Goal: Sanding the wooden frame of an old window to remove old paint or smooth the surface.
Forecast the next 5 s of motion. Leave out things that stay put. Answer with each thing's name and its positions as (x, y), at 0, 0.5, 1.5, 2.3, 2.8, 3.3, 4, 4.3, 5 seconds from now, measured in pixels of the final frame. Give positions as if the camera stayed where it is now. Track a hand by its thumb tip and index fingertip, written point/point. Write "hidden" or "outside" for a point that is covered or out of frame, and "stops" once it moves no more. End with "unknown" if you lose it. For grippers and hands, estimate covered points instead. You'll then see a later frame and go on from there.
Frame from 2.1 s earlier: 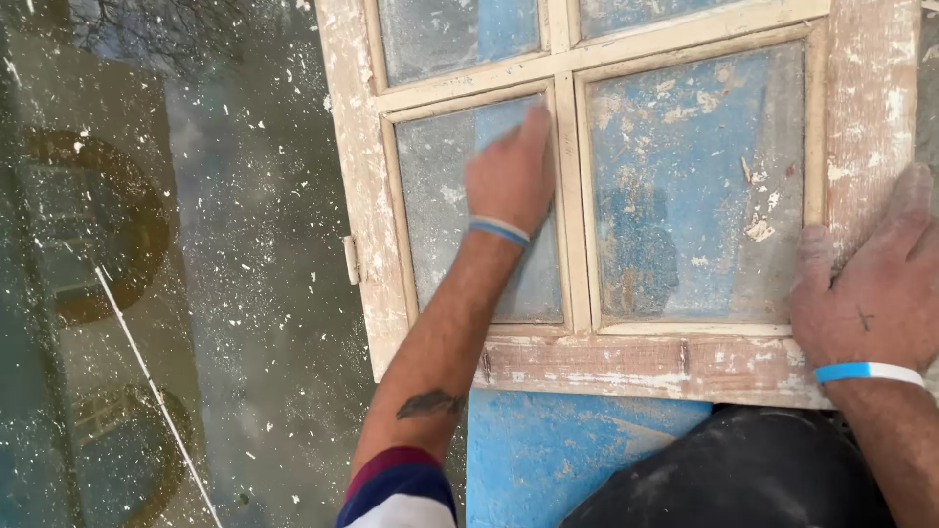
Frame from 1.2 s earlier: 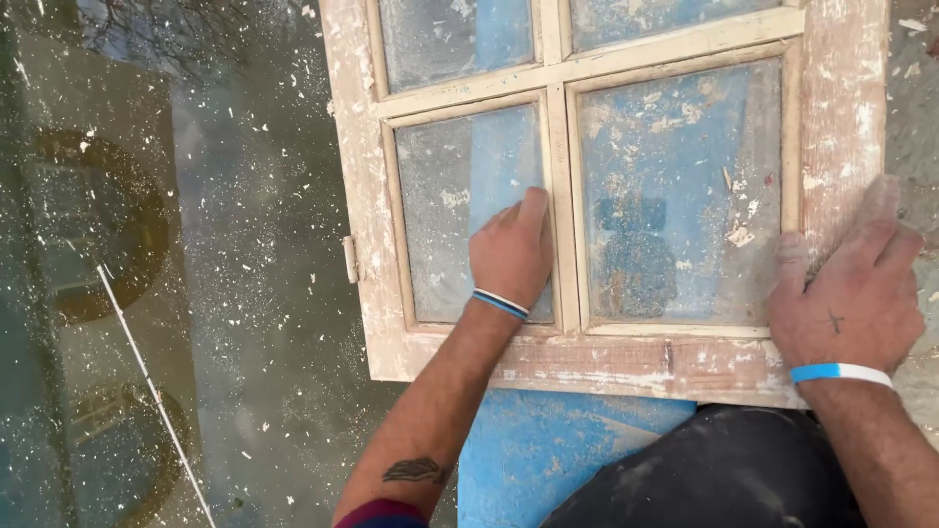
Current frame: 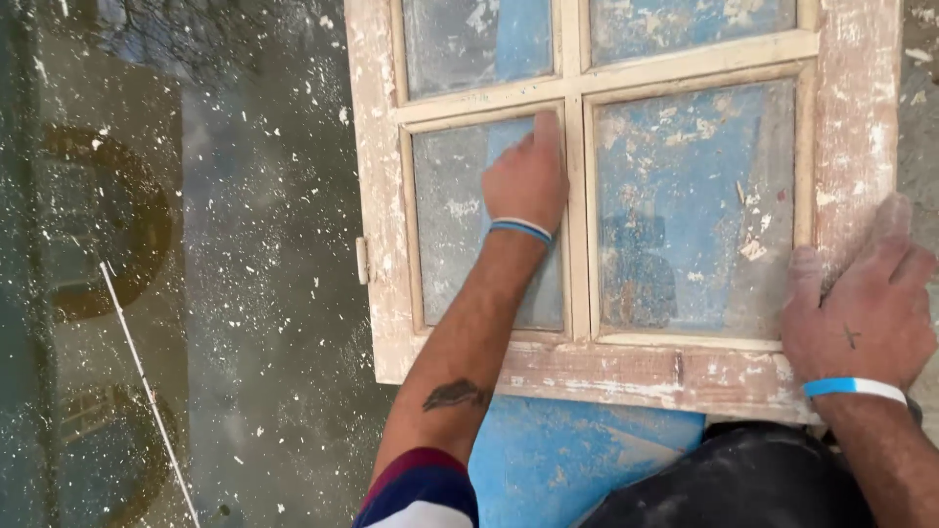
folded piece of sandpaper: hidden hidden hidden hidden hidden (502, 329) (570, 335) hidden hidden
left hand: (547, 153)/(543, 138) (562, 225)/(559, 211) (568, 186)/(572, 157) (554, 151)/(548, 135) (577, 280)/(571, 275) (520, 333)/(509, 317) (539, 396)/(517, 370) (459, 400)/(421, 381) (474, 393)/(442, 377)
right hand: (812, 255)/(910, 206) (823, 250)/(930, 202) (827, 251)/(938, 196) (819, 280)/(923, 223) (843, 265)/outside (854, 260)/outside (575, 335)/(577, 325) (576, 279)/(566, 279) (580, 303)/(563, 305)

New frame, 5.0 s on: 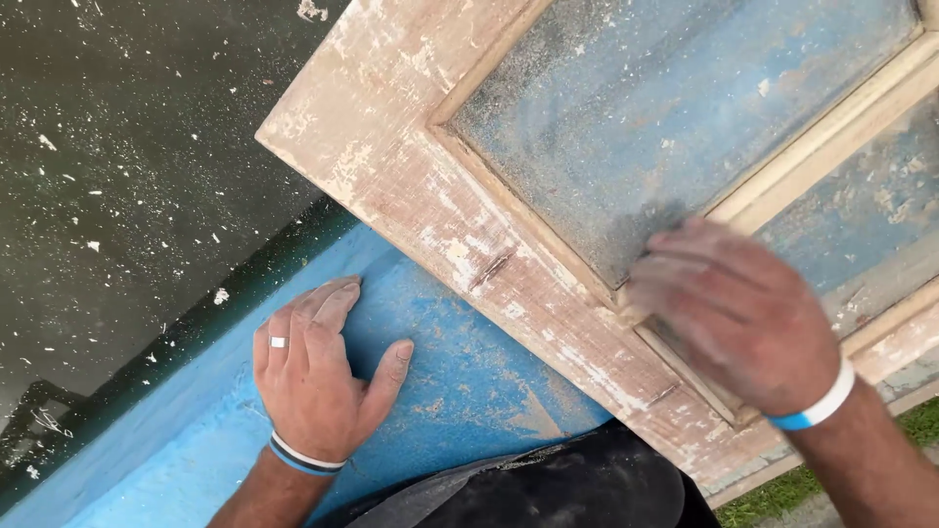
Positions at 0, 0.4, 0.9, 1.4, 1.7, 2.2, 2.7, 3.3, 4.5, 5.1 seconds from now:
folded piece of sandpaper: hidden hidden (682, 232) (698, 212) (709, 200) (727, 179) (712, 186) (695, 196) (705, 206) (721, 200)
left hand: (411, 337)/(352, 289) (407, 332)/(353, 291) (409, 322)/(360, 280) (414, 320)/(361, 278) (416, 323)/(367, 279) (415, 330)/(366, 288) (412, 332)/(363, 295) (412, 338)/(359, 305) stops
right hand: (644, 286)/(635, 285) (685, 233)/(674, 237) (635, 284)/(623, 274) (693, 224)/(675, 228) (639, 281)/(622, 269) (712, 217)/(685, 222) (627, 270)/(642, 272) (668, 227)/(654, 247) (673, 246)/(658, 259) (683, 232)/(666, 250)

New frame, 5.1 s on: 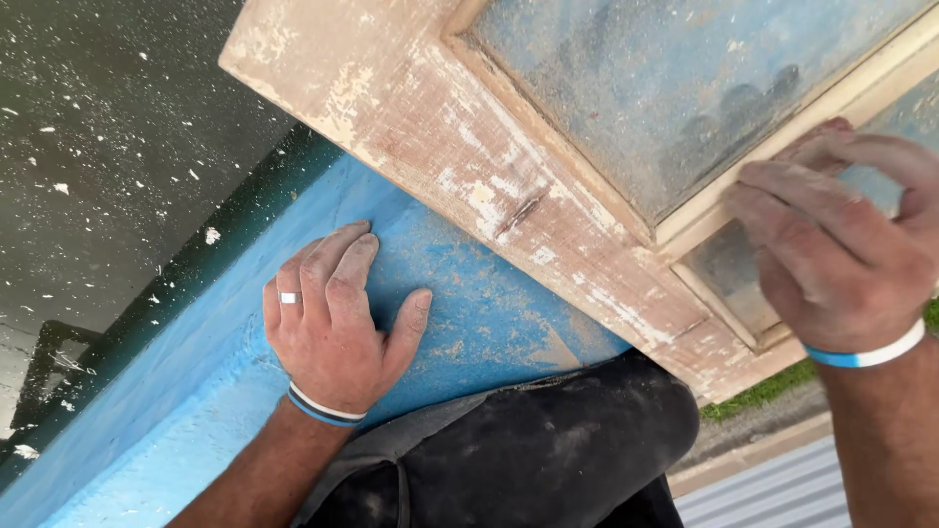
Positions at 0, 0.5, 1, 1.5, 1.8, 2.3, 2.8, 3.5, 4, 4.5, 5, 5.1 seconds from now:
folded piece of sandpaper: (814, 141) (724, 167) (726, 189) (789, 144) (828, 117) (893, 70) (832, 110) (742, 168) hidden hidden hidden (705, 208)
left hand: (428, 281)/(371, 240) (427, 276)/(366, 235) (431, 277)/(372, 234) (439, 277)/(383, 232) (440, 277)/(382, 234) (450, 272)/(392, 228) (449, 268)/(392, 223) (447, 261)/(389, 217) (450, 247)/(392, 202) (444, 245)/(388, 195) (451, 250)/(394, 203) (451, 250)/(395, 198)
right hand: (757, 176)/(732, 195) (675, 181)/(659, 215) (676, 193)/(662, 216) (727, 173)/(702, 187) (814, 100)/(803, 130) (910, 48)/(898, 44) (839, 77)/(835, 98) (774, 161)/(755, 150) (791, 132)/(767, 127) (773, 144)/(728, 158) (846, 77)/(839, 96) (744, 177)/(717, 185)

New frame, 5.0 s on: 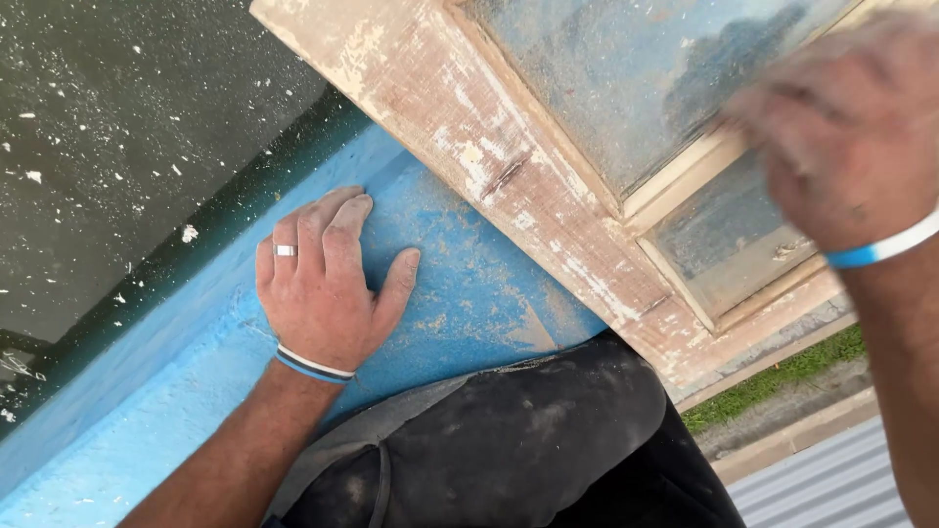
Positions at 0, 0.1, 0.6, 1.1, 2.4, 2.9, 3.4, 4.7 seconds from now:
folded piece of sandpaper: hidden (646, 203) (632, 216) (617, 229) (580, 77) (615, 157) (624, 139) (605, 239)
left hand: (415, 243)/(363, 200) (415, 242)/(363, 195) (416, 245)/(363, 196) (621, 304)/(619, 238) (575, 84)/(577, 82) (602, 161)/(624, 170) (599, 131)/(642, 133) (624, 220)/(630, 203)
right hand: (746, 83)/(743, 99) (676, 174)/(652, 181) (716, 128)/(695, 140) (624, 245)/(665, 237) (682, 191)/(768, 157) (678, 187)/(764, 157) (685, 188)/(771, 154) (640, 306)/(697, 278)

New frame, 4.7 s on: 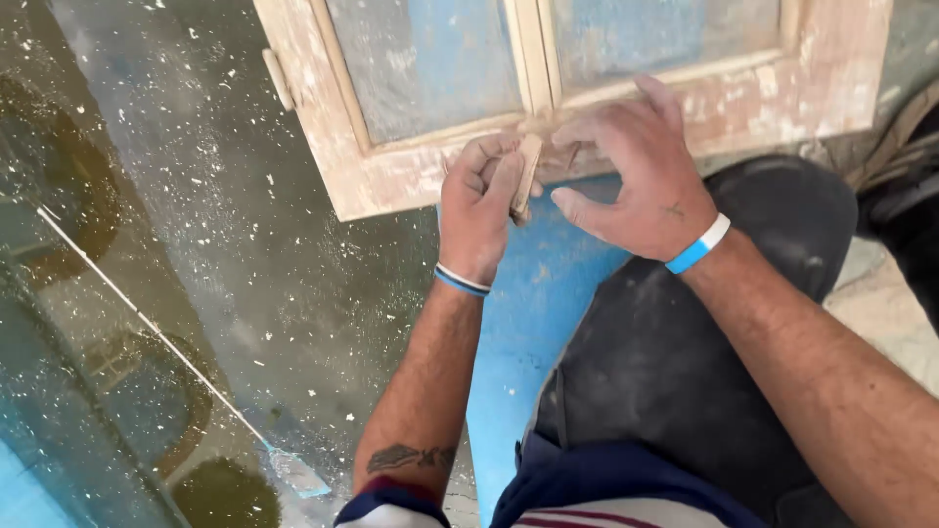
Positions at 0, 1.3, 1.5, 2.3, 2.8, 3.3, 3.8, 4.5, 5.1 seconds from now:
folded piece of sandpaper: (524, 176) (436, 118) (499, 125) (529, 114) (437, 127) (467, 129) (499, 132) (455, 120) (542, 113)
left hand: (514, 159)/(518, 145) (429, 129)/(433, 134) (492, 149)/(508, 120) (505, 128)/(512, 121) (417, 152)/(425, 133) (503, 136)/(512, 139) (492, 142)/(507, 133) (452, 142)/(466, 126) (516, 124)/(524, 113)
right hand: (564, 194)/(565, 147) (600, 87)/(645, 7) (604, 98)/(653, 16) (603, 81)/(648, 5) (611, 76)/(660, 2) (613, 72)/outside (608, 81)/(662, 6) (618, 74)/outside (617, 82)/(672, 4)

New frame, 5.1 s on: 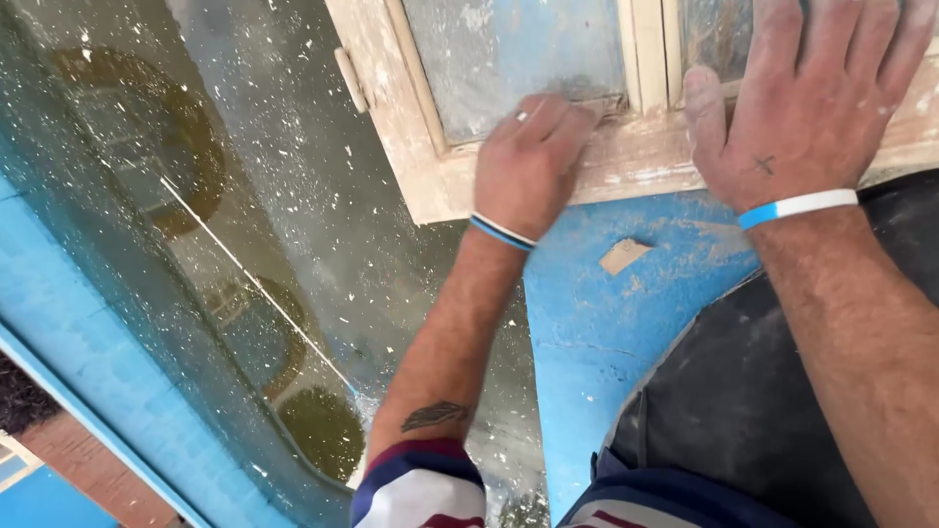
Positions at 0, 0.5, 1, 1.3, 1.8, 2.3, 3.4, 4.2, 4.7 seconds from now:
folded piece of sandpaper: (606, 107) (525, 142) (546, 146) (516, 141) (589, 133) (564, 141) (549, 155) (506, 159) (476, 170)
left hand: (575, 120)/(584, 109) (503, 149)/(511, 157) (537, 151)/(535, 142) (515, 133)/(508, 135) (582, 123)/(573, 125) (551, 129)/(549, 125) (536, 150)/(536, 146) (505, 159)/(510, 149) (482, 166)/(483, 156)
right hand: (699, 68)/outside (698, 74)/outside (679, 83)/outside (681, 76)/outside (675, 87)/outside (672, 85)/outside (674, 98)/(750, 6) (671, 93)/outside (678, 85)/(746, 14)

